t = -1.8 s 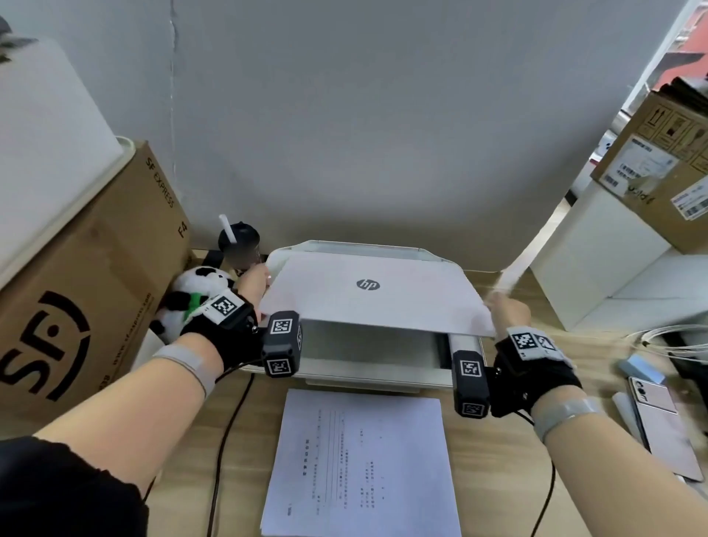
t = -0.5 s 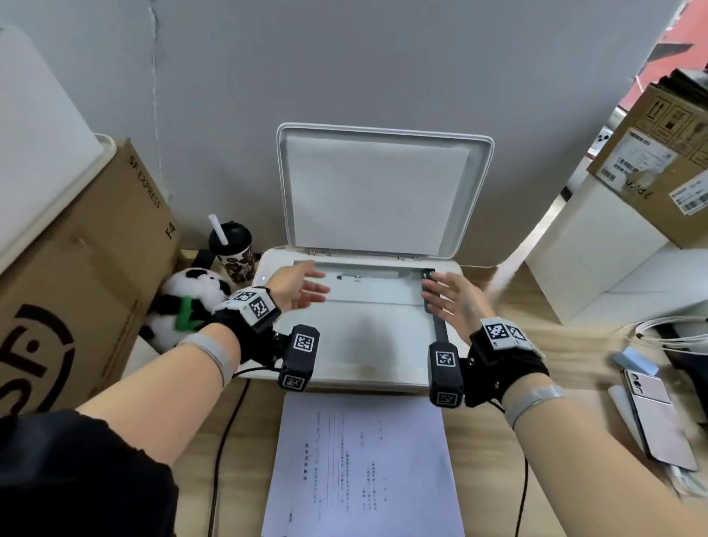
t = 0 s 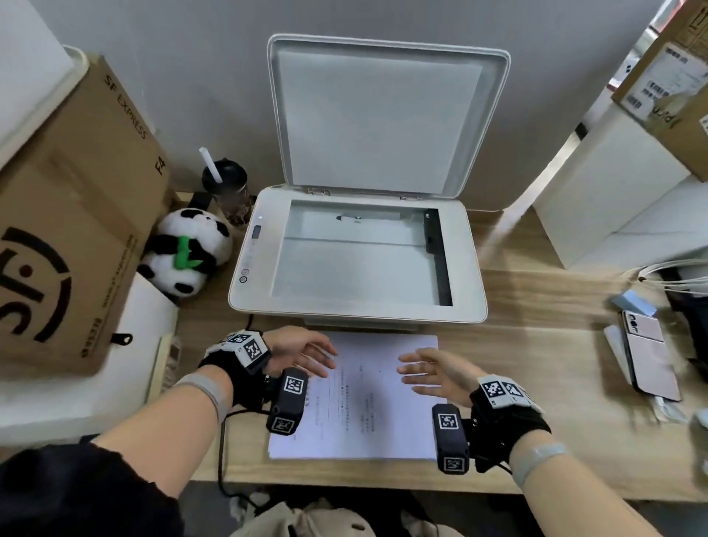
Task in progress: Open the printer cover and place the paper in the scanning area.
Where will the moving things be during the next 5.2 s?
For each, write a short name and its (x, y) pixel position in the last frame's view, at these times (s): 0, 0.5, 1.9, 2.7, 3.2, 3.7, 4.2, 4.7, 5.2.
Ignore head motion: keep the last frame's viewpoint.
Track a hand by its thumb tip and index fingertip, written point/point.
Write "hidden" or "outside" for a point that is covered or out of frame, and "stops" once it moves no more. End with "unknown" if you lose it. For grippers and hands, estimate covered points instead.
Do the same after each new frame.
printed paper sheet: (360, 393) (364, 392) (372, 400) (392, 192) (361, 248) (361, 250) (360, 248) (361, 248) (363, 256)
left hand: (329, 342)/(334, 358) (284, 366)/(281, 367) (305, 370)/(298, 369) (255, 153)/(294, 184) (287, 264)/(290, 263) (307, 272)/(306, 249) (304, 270)/(307, 246) (306, 271)/(307, 246) (304, 197)/(293, 175)
right hand: (416, 353)/(401, 363) (444, 386)/(438, 387) (451, 377)/(446, 381) (514, 189)/(492, 195) (433, 273)/(432, 265) (423, 280)/(425, 260) (423, 276)/(428, 252) (424, 276)/(428, 253) (434, 236)/(433, 228)

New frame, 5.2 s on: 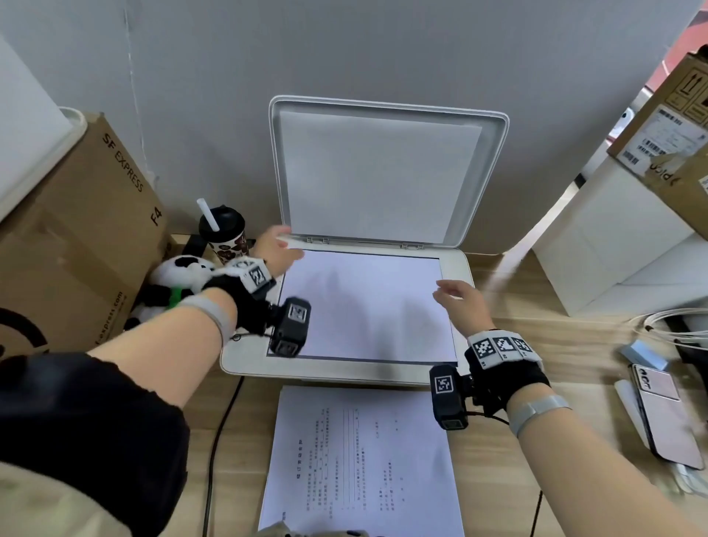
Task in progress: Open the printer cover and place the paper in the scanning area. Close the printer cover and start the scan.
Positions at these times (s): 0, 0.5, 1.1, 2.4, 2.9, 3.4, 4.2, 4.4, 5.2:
white HP printer cover: (382, 174) (378, 176) (371, 269) (366, 303) stops
left hand: (302, 251)/(291, 228) (270, 176)/(278, 167) (229, 254)/(247, 257) (237, 306)/(246, 326) (234, 354)/(219, 339) (231, 358)/(215, 342) stops
right hand: (436, 293)/(435, 283) (463, 289)/(456, 288) (532, 304)/(506, 309) (500, 362)/(491, 349) (491, 369)/(483, 352) (494, 372)/(490, 357) stops

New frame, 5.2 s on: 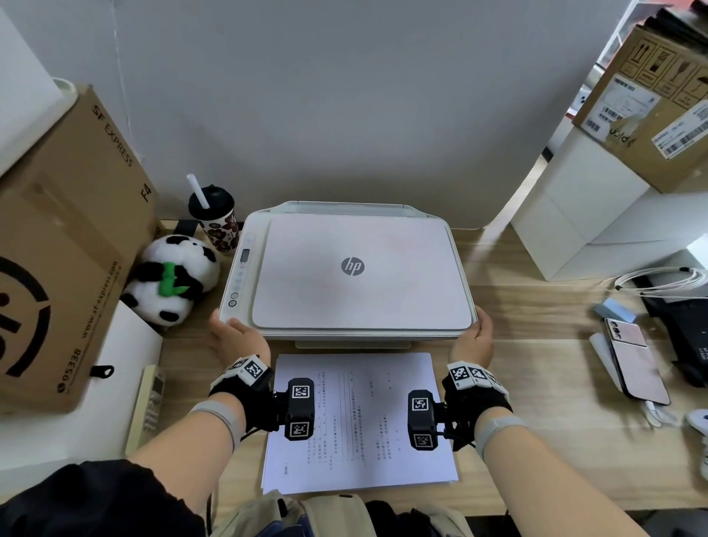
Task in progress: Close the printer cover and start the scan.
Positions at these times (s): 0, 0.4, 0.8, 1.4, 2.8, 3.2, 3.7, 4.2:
white HP printer cover: (356, 268) (356, 268) (356, 268) (356, 266) (363, 152) stops
printed paper sheet: hidden hidden hidden hidden (352, 227) (356, 256) (384, 219) (367, 251)
left hand: (228, 321)/(213, 312) (229, 320)/(214, 311) (228, 319)/(212, 298) (245, 295)/(247, 295) (259, 168)/(272, 187) (280, 271)/(276, 263) (284, 244)/(280, 237) (282, 265)/(284, 265)
right hand: (478, 324)/(475, 308) (479, 324)/(476, 310) (480, 330)/(468, 306) (477, 317)/(463, 305) (445, 215)/(422, 233) (428, 265)/(429, 260) (465, 237)/(464, 230) (468, 253)/(456, 243)

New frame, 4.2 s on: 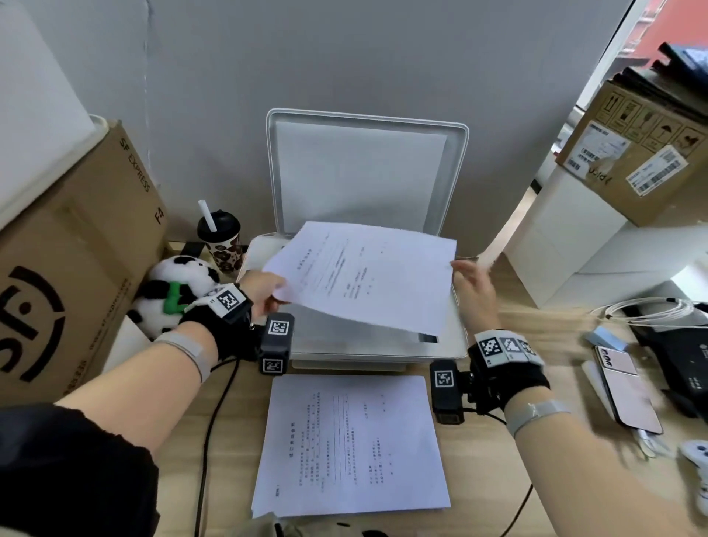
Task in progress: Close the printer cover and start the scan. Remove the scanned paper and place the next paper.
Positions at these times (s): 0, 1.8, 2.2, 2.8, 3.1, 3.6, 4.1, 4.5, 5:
printed paper sheet: (363, 275) (491, 372) stops
printed paper sheet: (351, 442) (351, 442) (351, 442) (351, 437) (352, 438) (364, 434) (381, 430) (391, 424) (384, 239)
left hand: (282, 286)/(284, 285) (312, 415)/(315, 419) (277, 414)/(275, 413) (271, 418)/(269, 426) (271, 418)/(276, 429) (292, 399)/(284, 389) (311, 397)/(305, 402) (309, 399)/(304, 397) (274, 189)/(284, 211)
right hand: (457, 278)/(446, 268) (478, 430)/(479, 466) (450, 419)/(443, 420) (423, 416)/(422, 418) (412, 409)/(419, 411) (450, 402)/(440, 406) (461, 398)/(456, 397) (488, 386)/(479, 373) (491, 236)/(491, 242)

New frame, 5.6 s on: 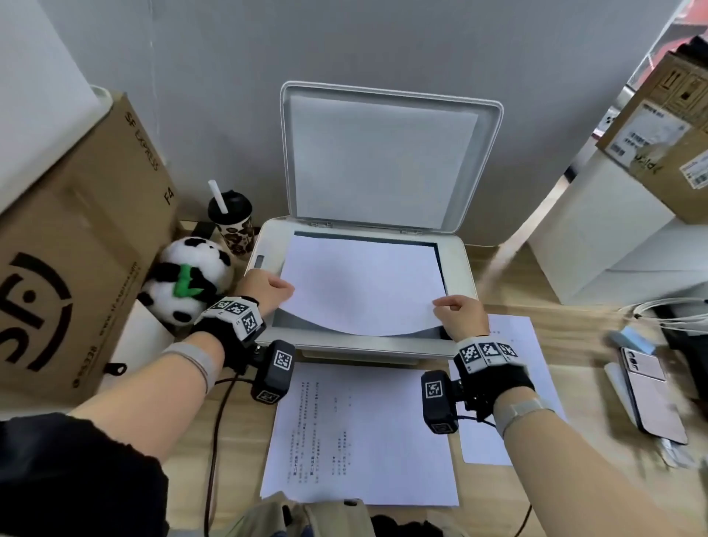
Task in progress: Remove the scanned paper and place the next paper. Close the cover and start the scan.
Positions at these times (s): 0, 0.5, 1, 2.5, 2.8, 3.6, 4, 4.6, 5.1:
white HP printer cover: (385, 158) (385, 158) (385, 158) (382, 160) (383, 200) (367, 281) stops
left hand: (294, 290)/(292, 293) (307, 305)/(307, 286) (314, 301)/(311, 278) (276, 157)/(285, 157) (249, 179)/(262, 185) (238, 275)/(245, 293) (252, 276)/(258, 292) (240, 302)/(238, 297) (243, 329)/(226, 311)
right hand: (440, 309)/(432, 303) (429, 313)/(432, 302) (416, 309)/(429, 289) (460, 265)/(455, 265) (514, 268)/(489, 269) (493, 333)/(485, 330) (489, 328)/(484, 327) (492, 339)/(486, 333) (490, 349)/(485, 335)

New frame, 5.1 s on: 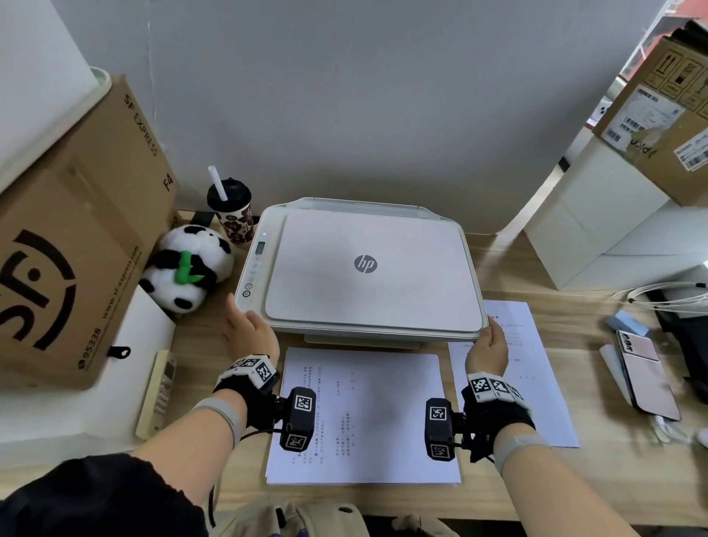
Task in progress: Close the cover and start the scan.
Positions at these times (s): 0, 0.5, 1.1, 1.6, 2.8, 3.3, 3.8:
left hand: (246, 314)/(228, 296) (245, 314)/(227, 296) (244, 314)/(226, 295) (244, 314)/(227, 296) (244, 313)/(227, 295) (245, 312)/(227, 295) (266, 284)/(258, 274)
right hand: (490, 330)/(485, 317) (490, 329)/(487, 316) (490, 330)/(485, 316) (490, 329)/(486, 317) (489, 330)/(485, 316) (491, 330)/(486, 317) (496, 328)/(490, 303)

